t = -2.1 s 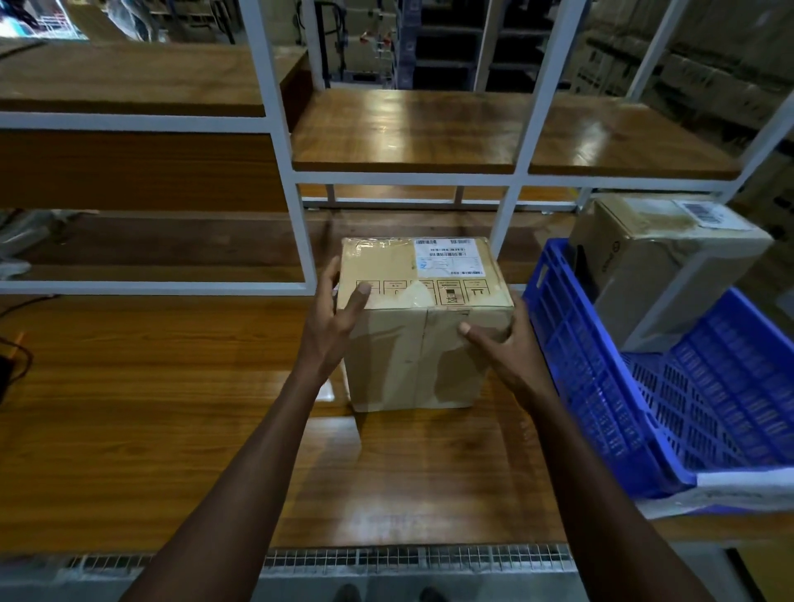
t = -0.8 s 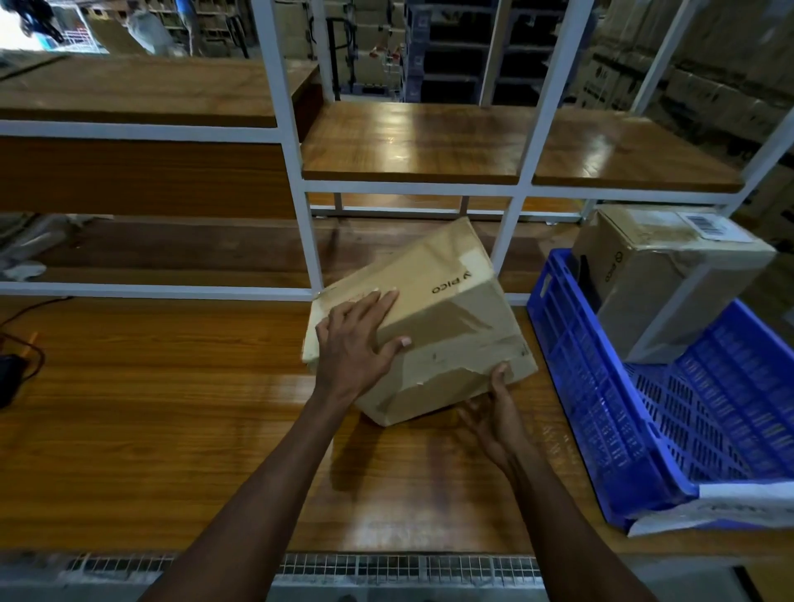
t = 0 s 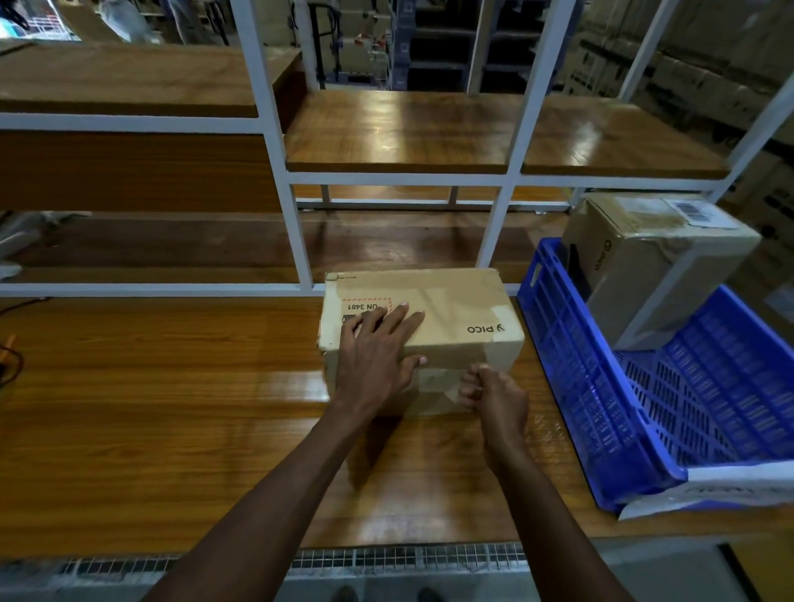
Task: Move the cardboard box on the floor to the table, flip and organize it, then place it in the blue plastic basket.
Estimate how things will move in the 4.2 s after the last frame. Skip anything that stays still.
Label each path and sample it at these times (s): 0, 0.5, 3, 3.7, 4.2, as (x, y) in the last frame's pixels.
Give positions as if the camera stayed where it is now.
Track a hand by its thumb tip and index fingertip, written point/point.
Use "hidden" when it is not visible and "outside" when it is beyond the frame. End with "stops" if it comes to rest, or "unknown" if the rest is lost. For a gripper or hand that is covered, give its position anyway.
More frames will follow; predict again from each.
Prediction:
brown PICO cardboard box with barcode labels: (422, 338) (411, 339) (477, 364) outside outside
left hand: (425, 356)/(416, 310) (300, 353)/(314, 356) (381, 382)/(413, 372) outside outside
right hand: (480, 369)/(468, 369) (467, 314)/(482, 297) (566, 374)/(532, 366) outside outside

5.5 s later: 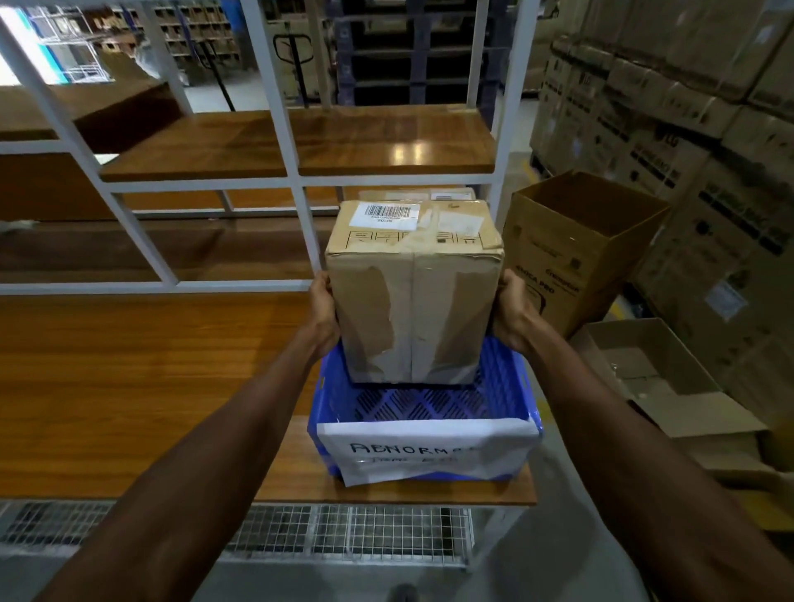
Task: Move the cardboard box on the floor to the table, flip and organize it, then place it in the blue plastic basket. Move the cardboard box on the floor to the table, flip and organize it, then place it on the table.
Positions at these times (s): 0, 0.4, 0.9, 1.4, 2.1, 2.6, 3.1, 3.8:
brown PICO cardboard box with barcode labels: (414, 290) (416, 310) (421, 312) (420, 315) stops
left hand: (328, 273)/(360, 281) (335, 287)/(366, 291) (344, 290)/(371, 296) (338, 280)/(372, 287) (342, 277)/(374, 284) (345, 285)/(373, 292) (318, 297)/(327, 289) (294, 417)/(314, 381)
right hand: (492, 273)/(470, 291) (486, 278)/(460, 287) (494, 288)/(465, 298) (499, 275)/(466, 284) (496, 273)/(464, 281) (500, 277)/(466, 286) (525, 292)/(500, 290) (534, 506)/(518, 466)

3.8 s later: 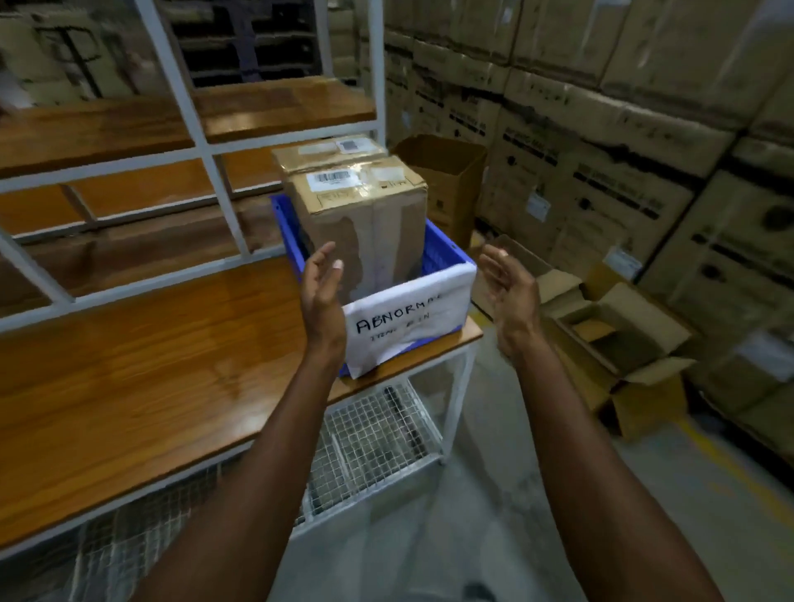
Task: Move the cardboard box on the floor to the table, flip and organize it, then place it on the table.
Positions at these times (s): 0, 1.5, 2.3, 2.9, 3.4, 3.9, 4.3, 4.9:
left hand: (342, 262)/(339, 246) outside outside outside outside outside outside outside
right hand: (497, 257)/(479, 252) outside outside outside outside outside outside outside

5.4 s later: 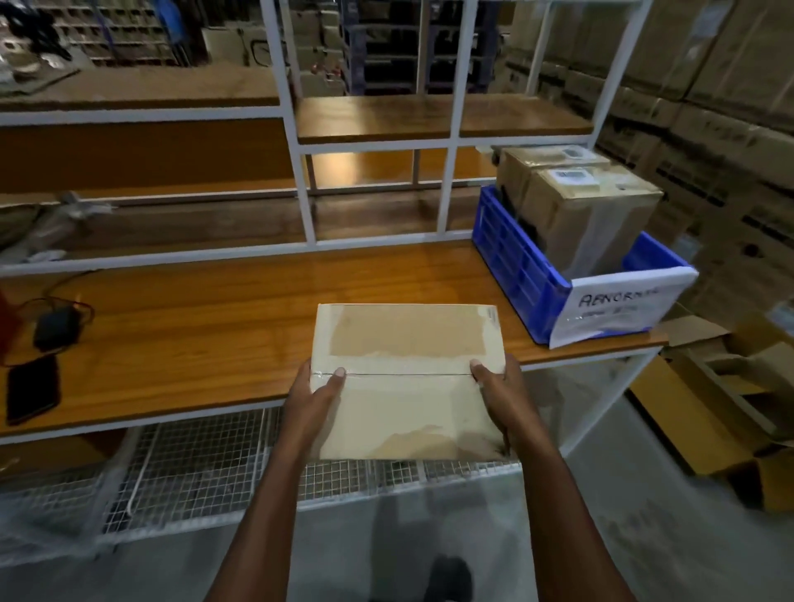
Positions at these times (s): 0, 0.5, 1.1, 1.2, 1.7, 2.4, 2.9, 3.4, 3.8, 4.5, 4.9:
tan PICO cardboard box with pale tape: (408, 381) (406, 310) (393, 276) (392, 275) (390, 274) (394, 274) (394, 274) (394, 274) (393, 272) (393, 260) (395, 251)
left hand: (345, 371)/(332, 356) (354, 285)/(350, 293) (354, 247)/(343, 260) (352, 250)/(340, 266) (369, 243)/(357, 217) (389, 259)/(381, 246) (390, 263)/(381, 247) (390, 268)/(384, 256) (379, 288)/(377, 266) (356, 264)/(342, 232) (362, 236)/(349, 219)
right hand: (474, 362)/(483, 351) (447, 275)/(451, 282) (423, 244)/(439, 244) (422, 244)/(435, 230) (402, 245)/(406, 229) (391, 251)/(393, 235) (396, 265)/(396, 253) (400, 269)/(400, 260) (403, 278)/(408, 267) (425, 252)/(431, 227) (421, 224)/(426, 212)

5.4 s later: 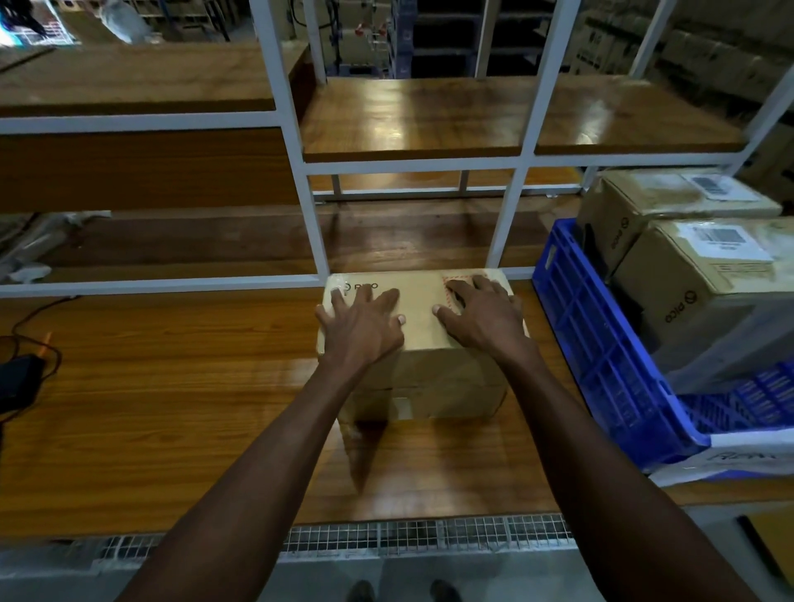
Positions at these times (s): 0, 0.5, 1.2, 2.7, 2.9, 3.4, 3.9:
tan PICO cardboard box with pale tape: (422, 344) (423, 343) (423, 344) (426, 367) stops
left hand: (402, 316)/(396, 290) (411, 337)/(412, 309) (369, 370)/(352, 323) (420, 361)/(404, 331) (420, 359)/(402, 330) (411, 395)/(387, 358) (394, 371)/(363, 341)
right hand: (436, 305)/(451, 280) (418, 322)/(423, 297) (477, 365)/(499, 323) (430, 338)/(440, 305) (427, 373)/(427, 331) (434, 370)/(447, 344) (459, 361)/(468, 338)

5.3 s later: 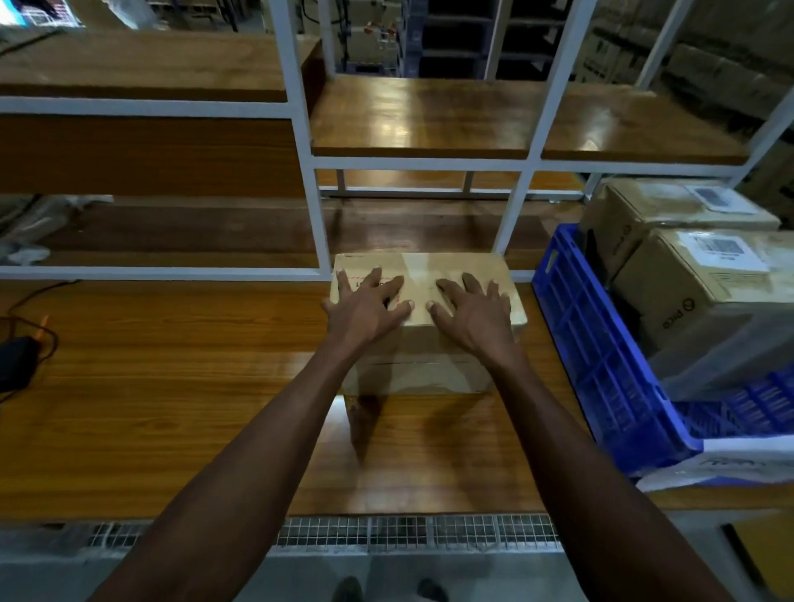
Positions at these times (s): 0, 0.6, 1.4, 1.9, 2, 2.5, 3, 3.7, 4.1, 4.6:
tan PICO cardboard box with pale tape: (424, 323) (423, 327) (401, 304) (439, 320) (447, 325) (448, 322) (448, 320) (447, 318) (426, 312) (449, 328)
left hand: (413, 303)/(400, 277) (388, 318)/(378, 295) (369, 260)/(373, 235) (379, 265)/(398, 247) (393, 268)/(409, 251) (396, 274)/(410, 255) (415, 280)/(419, 255) (368, 271)/(388, 270) (374, 289)/(395, 262) (397, 295)/(381, 272)
right hand: (432, 304)/(441, 280) (466, 317)/(479, 299) (494, 331)/(495, 319) (505, 355)/(499, 349) (528, 319)/(518, 315) (431, 284)/(456, 253) (441, 294)/(462, 263) (447, 289)/(468, 265) (504, 273)/(509, 264) (535, 325)/(520, 332)

